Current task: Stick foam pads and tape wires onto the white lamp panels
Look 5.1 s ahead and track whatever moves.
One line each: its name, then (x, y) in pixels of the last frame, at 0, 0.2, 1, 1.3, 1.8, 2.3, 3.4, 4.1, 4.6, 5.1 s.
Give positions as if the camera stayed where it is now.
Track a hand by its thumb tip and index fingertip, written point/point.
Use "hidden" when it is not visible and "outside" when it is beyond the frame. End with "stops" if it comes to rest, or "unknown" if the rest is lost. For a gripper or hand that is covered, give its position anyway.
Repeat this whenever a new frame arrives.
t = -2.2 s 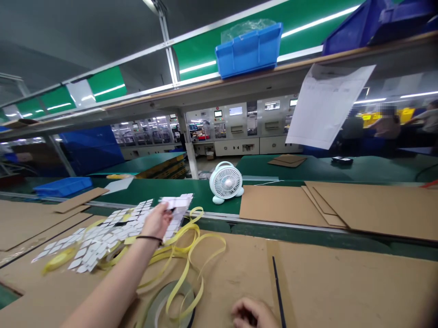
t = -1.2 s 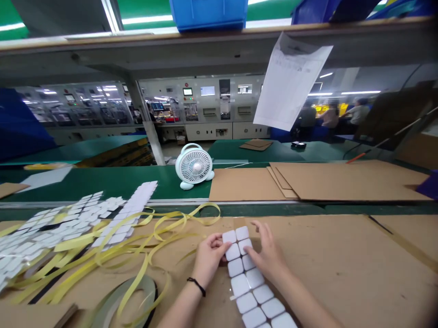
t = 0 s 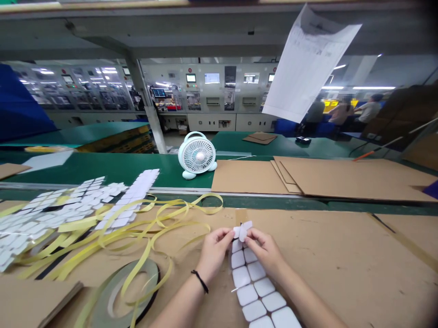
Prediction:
sheet of white foam pads: (255, 287) (255, 284) (256, 288) (257, 286) (259, 293) (259, 298) (257, 303) (256, 304) (254, 299) (254, 300)
white foam pad: (246, 229) (246, 231) (249, 228) (252, 226) (252, 207) (250, 207) (244, 211) (245, 209) (256, 207) (251, 208)
white foam pad: (236, 232) (236, 231) (238, 233) (234, 231) (239, 236) (240, 238) (235, 244) (233, 241) (243, 232) (237, 230)
left hand: (237, 231)/(236, 237) (235, 230)/(234, 236) (238, 235)/(232, 239) (234, 234)/(227, 239) (238, 236)/(231, 238) (239, 238)/(233, 237) (244, 241)/(233, 231) (241, 239)/(230, 227) (235, 232)/(221, 222) (230, 232)/(219, 224)
right hand: (245, 238)/(245, 245) (248, 237)/(244, 233) (243, 239)/(246, 235) (258, 226)/(264, 223) (247, 234)/(248, 236) (250, 235)/(249, 238) (250, 239)/(245, 241) (249, 238)/(244, 240) (255, 234)/(251, 234) (246, 238)/(248, 240)

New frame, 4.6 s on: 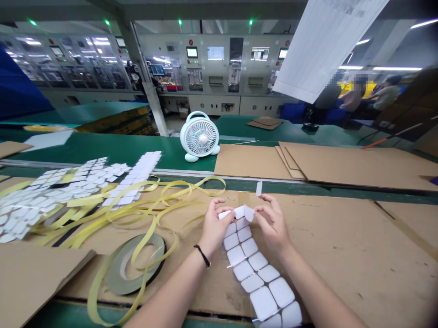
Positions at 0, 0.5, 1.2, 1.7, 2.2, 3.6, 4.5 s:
sheet of white foam pads: (255, 270) (254, 270) (224, 252) (194, 240) stops
white foam pad: (259, 189) (254, 190) (277, 188) (271, 190) (267, 193) stops
white foam pad: (245, 212) (239, 210) (265, 190) (261, 192) (258, 194) stops
tangle of yellow backing strips: (140, 213) (140, 213) (140, 213) (136, 196) (95, 201) (92, 203) (92, 203)
roll of black tape: (135, 262) (135, 262) (135, 262) (135, 262) (135, 262) (135, 267) (123, 254)
left hand: (238, 212)/(224, 203) (232, 211)/(221, 204) (221, 255)/(224, 220) (145, 184)/(140, 184) (121, 200)/(116, 195) (104, 289)/(100, 304) (153, 218)/(149, 222)
right hand: (257, 214)/(253, 214) (248, 217)/(250, 219) (260, 208)/(268, 196) (255, 212)/(265, 197) (252, 213)/(261, 198) stops

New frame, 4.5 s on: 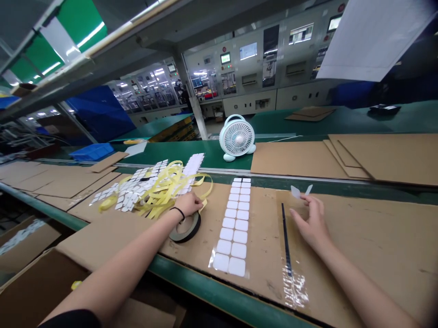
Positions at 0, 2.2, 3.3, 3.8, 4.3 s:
white foam pad: (309, 190) hidden hidden hidden (277, 178)
white foam pad: (296, 191) hidden hidden hidden (289, 201)
white lamp panel: (77, 22) (77, 22) hidden outside (336, 222)

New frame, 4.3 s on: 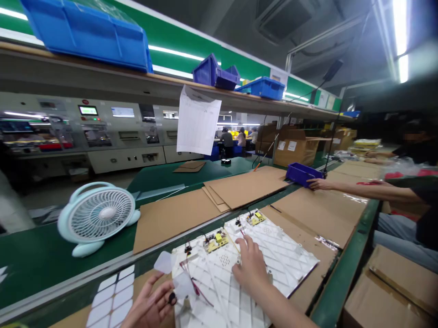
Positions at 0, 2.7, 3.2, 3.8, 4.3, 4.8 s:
white foam pad: (164, 262) (148, 268) (147, 269) (147, 270) (194, 282) (206, 272)
white foam pad: (183, 286) (254, 237) (255, 238) hidden hidden hidden
white lamp panel: (216, 287) outside stops
white lamp panel: (274, 252) (257, 262) stops
left hand: (158, 291)/(161, 270) (157, 283)/(144, 279) unknown
right hand: (241, 268)/(236, 244) (249, 236)/(257, 235) (254, 241)/(254, 232) (253, 234)/(255, 229) (202, 271)/(198, 262) (205, 260)/(210, 263)

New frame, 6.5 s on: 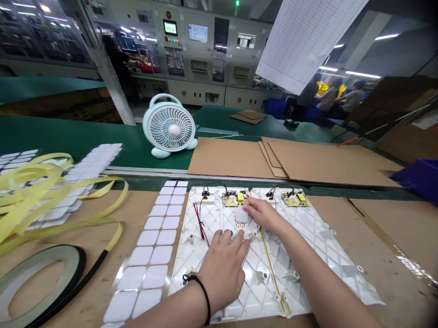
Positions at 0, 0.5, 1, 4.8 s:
roll of black tape: (34, 287) (34, 287) (34, 287) outside
left hand: (247, 269)/(250, 241) (246, 269)/(251, 241) (246, 268)/(250, 241) (47, 314)/(59, 319)
right hand: (244, 206)/(248, 212) (242, 212)/(245, 217) (242, 214)/(245, 218) outside

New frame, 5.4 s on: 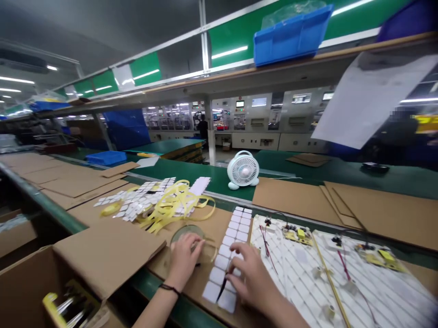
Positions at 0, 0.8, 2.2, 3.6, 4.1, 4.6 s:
roll of black tape: (188, 242) (194, 234) stops
strip of black tape: (223, 286) (313, 254) (301, 225) (289, 225) (289, 226) (341, 231)
red and black wires: (266, 246) (266, 246) (268, 243) (279, 237) (279, 237) (286, 231)
left hand: (206, 240)/(205, 243) (292, 242)/(302, 240) (260, 229)/(271, 235) (277, 239)/(286, 238) (277, 238)/(282, 239) (276, 233)/(277, 235)
right hand: (233, 274)/(231, 272) (308, 236)/(305, 247) (308, 227)/(306, 219) (285, 237)/(289, 222) (285, 236)/(291, 222) (327, 236)/(343, 231)

